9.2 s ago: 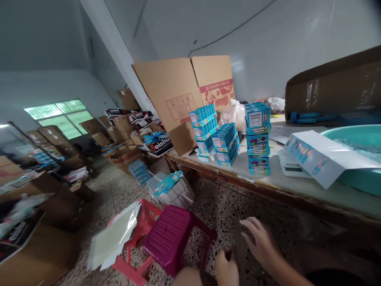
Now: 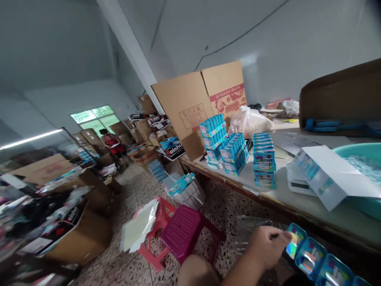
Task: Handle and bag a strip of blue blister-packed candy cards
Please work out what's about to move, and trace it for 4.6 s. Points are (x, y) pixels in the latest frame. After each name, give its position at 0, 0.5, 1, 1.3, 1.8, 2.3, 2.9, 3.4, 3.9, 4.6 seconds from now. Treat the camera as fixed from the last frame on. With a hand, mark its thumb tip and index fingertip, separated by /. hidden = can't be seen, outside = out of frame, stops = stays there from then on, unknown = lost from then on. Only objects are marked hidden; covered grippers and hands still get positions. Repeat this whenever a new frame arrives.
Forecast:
strip of blue candy packs: (324, 266) outside outside outside outside outside outside outside outside outside
clear plastic bag: (251, 232) hidden hidden hidden hidden hidden (275, 239) (267, 227) (264, 227) (262, 234)
left hand: (292, 238)/(290, 238) (285, 238)/(285, 244) (289, 235)/(288, 237) (293, 239)/(290, 240) (285, 250)/(285, 250) (278, 248)/(277, 248) (281, 251)/(281, 250) (285, 255)/(287, 251) (297, 268)/(304, 264) (287, 264)/(274, 254)

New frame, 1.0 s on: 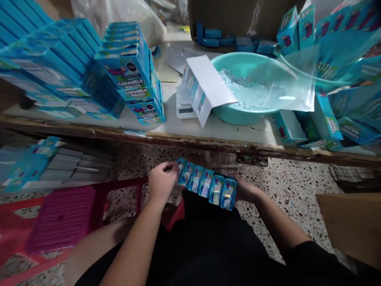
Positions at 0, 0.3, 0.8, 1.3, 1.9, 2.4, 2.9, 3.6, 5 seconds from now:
strip of blue candy packs: (206, 184) (208, 176) (203, 188) (201, 182) (205, 190) (206, 184) (208, 182) (204, 179) (192, 176)
clear plastic bag: hidden hidden hidden hidden (162, 177) (151, 172) (148, 174) (154, 176) (154, 171)
left hand: (176, 164)/(177, 165) (179, 166)/(178, 166) (172, 180)/(173, 179) (167, 181)/(168, 180) (167, 184)/(169, 182) (170, 186)/(171, 181) (178, 190)/(183, 184) (175, 187)/(169, 183) (167, 176)/(168, 172)
right hand: (227, 172)/(219, 191) (228, 169)/(224, 171) (191, 186)/(194, 163) (179, 197)/(177, 176) (178, 202)/(174, 190) (183, 195)/(183, 177) (185, 186)/(185, 164) (184, 182)/(188, 162) (201, 157)/(191, 168)

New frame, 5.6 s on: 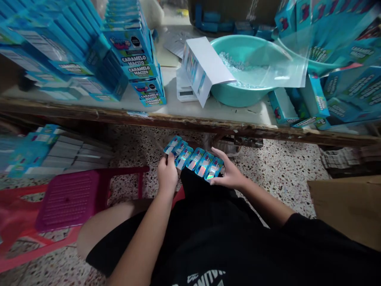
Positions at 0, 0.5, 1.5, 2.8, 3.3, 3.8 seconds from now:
clear plastic bag: (164, 148) (164, 144) (163, 144) (157, 139) (147, 140) (151, 143)
left hand: (172, 153)/(175, 155) (170, 153)/(162, 142) (171, 156)/(171, 153) (174, 143)/(176, 143) (176, 150)/(178, 149) (178, 152)/(179, 151)
right hand: (210, 186)/(211, 149) (206, 185)/(205, 162) (207, 185)/(204, 163) (208, 185)/(203, 162) (208, 184)/(207, 162) (212, 149)/(204, 148)

